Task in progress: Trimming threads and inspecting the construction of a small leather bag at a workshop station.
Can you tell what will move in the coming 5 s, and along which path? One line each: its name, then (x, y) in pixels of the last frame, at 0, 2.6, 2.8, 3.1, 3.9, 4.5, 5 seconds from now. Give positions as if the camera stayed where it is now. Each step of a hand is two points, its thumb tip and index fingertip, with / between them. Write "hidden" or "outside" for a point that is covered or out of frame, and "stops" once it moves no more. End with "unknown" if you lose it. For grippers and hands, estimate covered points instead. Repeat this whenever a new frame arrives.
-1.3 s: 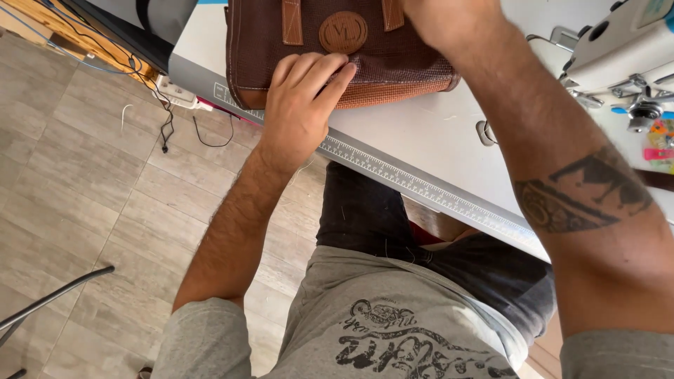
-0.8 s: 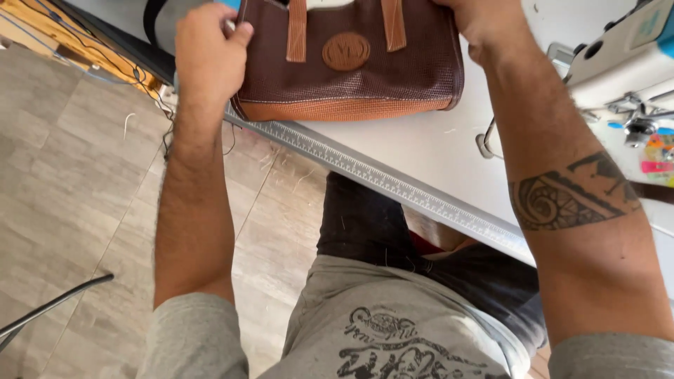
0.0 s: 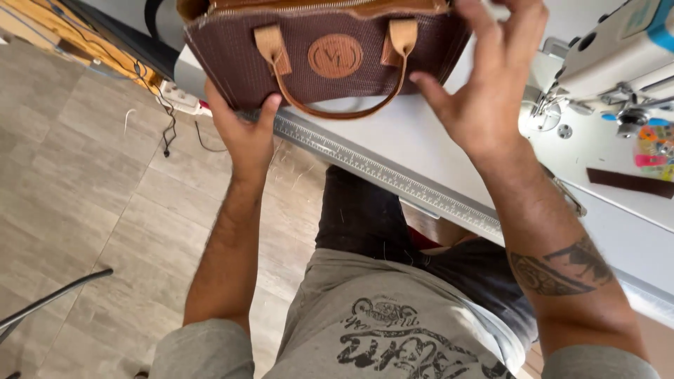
brown leather handbag: (332, 53) (328, 57) (336, 65) (334, 60) (353, 45) (364, 34) (361, 38)
left hand: (276, 95)/(218, 65) (274, 90)/(198, 45) (269, 106)/(210, 44) (269, 117)/(247, 67) (267, 87)/(236, 28) (276, 82)/(245, 13) (285, 89)/(267, 41)

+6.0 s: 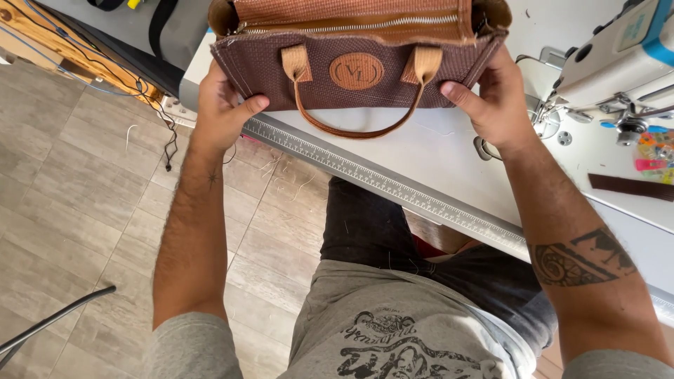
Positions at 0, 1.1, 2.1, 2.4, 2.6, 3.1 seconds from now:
left hand: (266, 98)/(251, 57) (237, 73)/(212, 29) (237, 46)/(211, 27) (232, 65)/(208, 24) (189, 67)/(205, 75) (238, 112)/(252, 138)
right hand: (443, 86)/(454, 51) (466, 70)/(495, 20) (469, 50)/(492, 9) (469, 78)/(510, 23) (476, 111)/(519, 61) (474, 216)/(480, 219)

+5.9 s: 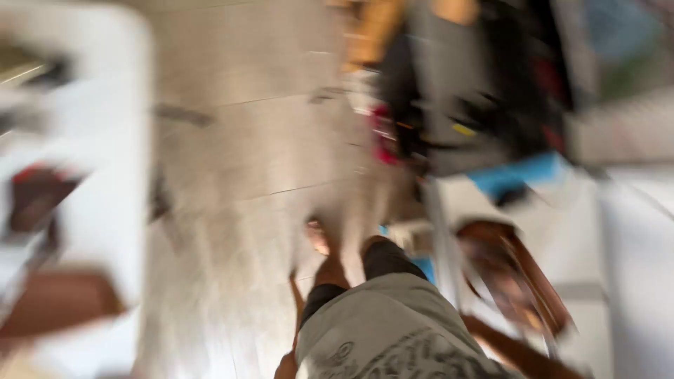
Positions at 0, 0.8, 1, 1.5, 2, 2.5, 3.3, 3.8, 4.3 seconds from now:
roll of black webbing strap: (479, 114) (479, 114) (479, 114) (479, 114) (479, 114) (479, 114) (479, 114) (484, 115) (538, 94)
right hand: (461, 313)/(458, 313) (329, 118)/(333, 121) (256, 103)/(260, 99) unknown

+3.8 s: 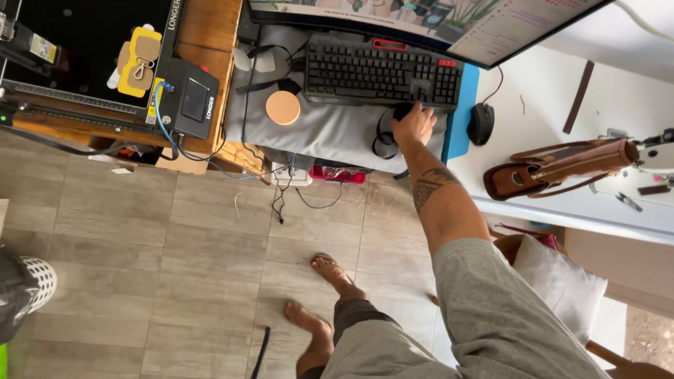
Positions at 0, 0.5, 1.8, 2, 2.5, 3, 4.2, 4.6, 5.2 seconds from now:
roll of black webbing strap: (400, 118) (496, 177) (595, 362) (538, 323) (468, 230) (417, 144) (541, 231) (571, 216) (545, 199)
right hand: (396, 121)/(418, 105) (466, 194)/(525, 167) outside outside outside outside outside outside outside

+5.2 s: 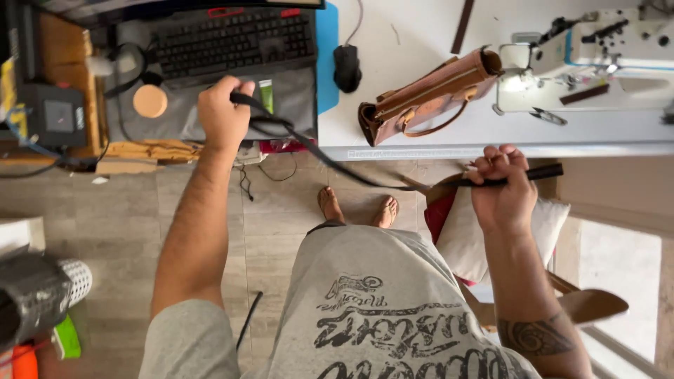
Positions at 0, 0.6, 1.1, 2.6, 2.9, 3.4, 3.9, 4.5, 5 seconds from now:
brown leather handbag: (430, 97) (430, 97) (428, 90) (394, 104) (389, 103) (389, 105) (388, 101) (386, 106) (392, 100)
roll of black webbing strap: (305, 145) (342, 115) (347, 104) (454, 113) (439, 116) (445, 109) (441, 107) (438, 111) (460, 133)
left hand: (250, 83)/(241, 89) (354, 124)/(354, 109) (380, 119)/(380, 115) (435, 96)/(428, 107) (434, 98)/(425, 111) (435, 97)/(429, 109) (436, 97)/(430, 106) (438, 96)/(435, 106) (445, 126)/(433, 146)
right hand: (498, 167)/(507, 150) (457, 160)/(472, 151) (479, 121)/(483, 118) (442, 117)/(455, 116) (436, 117)/(448, 114) (435, 119)/(446, 115) (443, 111)/(452, 108) (443, 110)/(440, 110) (454, 131)/(457, 124)

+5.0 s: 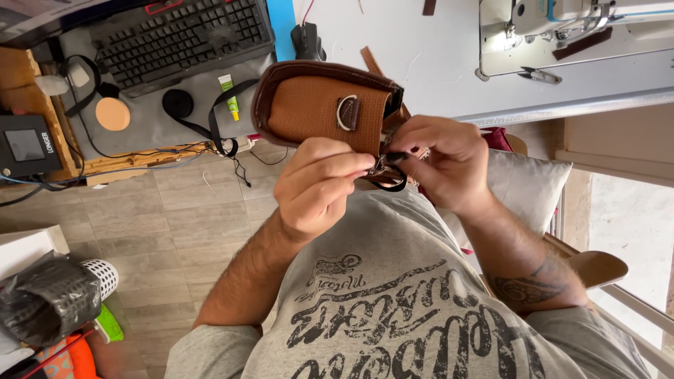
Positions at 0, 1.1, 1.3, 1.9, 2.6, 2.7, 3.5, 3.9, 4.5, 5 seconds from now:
brown leather handbag: (332, 114) (315, 115) (310, 112) (315, 123) (314, 132) (316, 133) (316, 129) (313, 127) stops
roll of black webbing strap: (396, 158) (410, 152) (412, 153) (398, 140) (367, 147) (368, 146) (367, 137) (363, 137) (360, 137) (356, 139)
left hand: (365, 167)/(358, 187) (352, 156)/(343, 178) (345, 149)/(336, 172) (341, 133)/(333, 160) (356, 142)/(368, 131) (355, 141)/(369, 135) (358, 134)/(368, 115) (354, 130)/(364, 114) (350, 129)/(355, 118) (350, 131)/(355, 121)
right hand: (389, 157)/(393, 149) (404, 144)/(417, 138) (402, 153)/(415, 146) (388, 140)/(397, 134) (376, 142)/(375, 141) (373, 145)/(375, 143) (368, 141)/(370, 140) (362, 138)/(365, 134) (364, 132)/(365, 138) (357, 138)/(359, 136)

